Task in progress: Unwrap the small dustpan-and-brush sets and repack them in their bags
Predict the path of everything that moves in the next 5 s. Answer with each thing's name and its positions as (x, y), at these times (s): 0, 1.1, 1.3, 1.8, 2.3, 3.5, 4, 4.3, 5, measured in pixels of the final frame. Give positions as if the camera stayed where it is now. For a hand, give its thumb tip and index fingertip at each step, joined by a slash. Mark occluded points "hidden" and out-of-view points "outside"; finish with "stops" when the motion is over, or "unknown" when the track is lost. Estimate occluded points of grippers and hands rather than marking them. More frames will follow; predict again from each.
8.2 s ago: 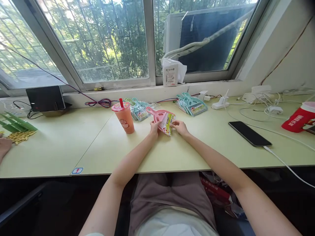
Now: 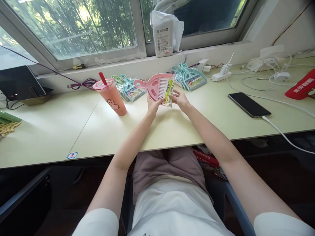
pink dustpan-and-brush set: (157, 88) (168, 84) (176, 80) (177, 85) (177, 87) (171, 93) (160, 96) (161, 95) (160, 87)
colorful paper label card: (169, 92) (178, 85) (186, 82) (185, 86) (185, 88) (178, 91) (167, 96) stops
clear plastic bag: (148, 87) (148, 87) (148, 87) (149, 88) (158, 105) (138, 93) (136, 95) (145, 92) (154, 78)
left hand: (167, 97)/(155, 89) (163, 94)/(166, 92) (165, 101)/(164, 94) (158, 98)/(159, 93) (152, 104)/(155, 97) (142, 99)/(143, 99) (147, 97)/(149, 95) (154, 98)/(157, 95) (139, 90)/(127, 88)
right hand: (166, 94)/(169, 89) (177, 88)/(179, 86) (184, 85)/(185, 83) (183, 90)/(186, 86) (185, 91)/(186, 87) (180, 94)/(181, 91) (169, 98)/(170, 94) (170, 99)/(171, 95) (167, 96)/(173, 93)

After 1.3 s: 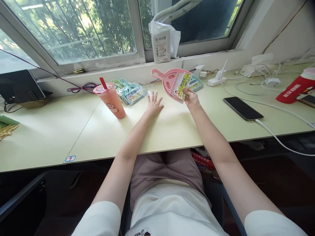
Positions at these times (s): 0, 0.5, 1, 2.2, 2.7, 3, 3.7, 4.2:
pink dustpan-and-brush set: (174, 83) (175, 88) (175, 90) (169, 96) (158, 99) (159, 98) (159, 90) (164, 90)
colorful paper label card: (183, 86) (183, 90) (183, 91) (176, 94) (166, 98) (168, 99) (166, 97) (170, 98)
clear plastic bag: (149, 91) (148, 91) (156, 108) (137, 96) (135, 98) (143, 96) (152, 82) (161, 87)
left hand: (164, 103)/(162, 97) (157, 101)/(157, 96) (151, 106)/(153, 100) (141, 101)/(142, 102) (146, 100)/(148, 98) (153, 101)/(156, 98) (138, 93)/(126, 91) (165, 103)/(163, 98)
right hand: (181, 88)/(183, 87) (181, 93)/(183, 89) (183, 95)/(184, 91) (178, 97)/(179, 94) (167, 100)/(168, 97) (168, 102)/(169, 98) (165, 99)/(171, 96) (170, 99)/(176, 97)

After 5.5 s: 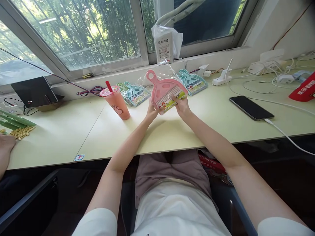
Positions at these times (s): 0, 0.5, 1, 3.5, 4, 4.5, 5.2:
pink dustpan-and-brush set: (166, 92) (164, 92) (169, 87) (155, 113) (161, 107) (162, 93) (171, 88)
colorful paper label card: (171, 102) (168, 98) (173, 95) (165, 112) (172, 106) (170, 96) (176, 93)
clear plastic bag: (162, 82) (159, 82) (164, 79) (143, 123) (149, 120) (147, 95) (160, 82)
left hand: (164, 105)/(157, 96) (163, 103)/(158, 95) (167, 103)/(166, 98) unknown
right hand: (170, 94)/(176, 91) (170, 95)/(176, 89) (177, 92)/(185, 84) (164, 109)/(162, 101) (170, 100)/(171, 92) (171, 93)/(175, 86) (178, 92)/(184, 86)

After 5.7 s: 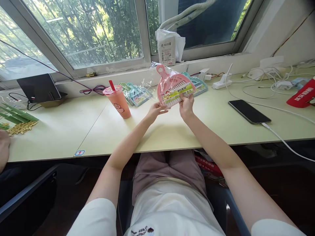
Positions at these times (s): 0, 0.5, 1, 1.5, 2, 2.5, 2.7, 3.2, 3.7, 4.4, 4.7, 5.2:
pink dustpan-and-brush set: (173, 87) (176, 88) (171, 92) (173, 88) (177, 87) (177, 87) (174, 89) (176, 89) (175, 90) (170, 94) stops
clear plastic bag: (164, 80) (165, 80) (162, 79) (157, 77) (163, 77) (160, 80) (161, 81) (165, 81) (165, 82) (161, 84) (163, 87) (162, 84)
left hand: (169, 105)/(168, 103) (171, 109)/(169, 103) (163, 104)/(164, 100) (157, 100)/(157, 95) (161, 102)/(161, 100) (165, 104)/(164, 100) (164, 101)/(162, 102) (163, 106)/(163, 103) (169, 112)/(166, 107) (158, 99)/(156, 96) (165, 104)/(166, 102) (162, 97)/(160, 96)
right hand: (181, 91)/(187, 86) (183, 91)/(190, 85) (179, 94)/(184, 87) (181, 93)/(186, 87) (184, 93)/(190, 85) (183, 93)/(190, 85) (180, 93)/(187, 86) (182, 94)/(189, 87) (182, 94)/(187, 88) (177, 96)/(182, 90) stops

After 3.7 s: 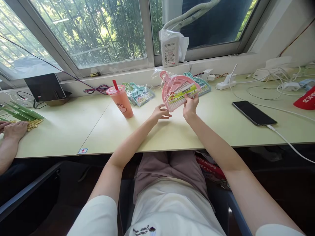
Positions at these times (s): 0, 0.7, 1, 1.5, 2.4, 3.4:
pink dustpan-and-brush set: (178, 90) (172, 94) (170, 94) (172, 93) (174, 90) (169, 91)
colorful paper label card: (182, 94) (177, 96) (178, 97) (177, 96) (180, 94) (176, 98)
left hand: (171, 112)/(168, 107) (160, 99)/(159, 97) (167, 104)/(169, 102) (164, 98)/(163, 97) (170, 102)/(171, 100) (166, 100)/(165, 99)
right hand: (184, 94)/(190, 88) (180, 96)/(184, 90) (179, 96)/(182, 92) (179, 95)/(185, 91) (181, 94)/(186, 89) (178, 97)/(182, 90)

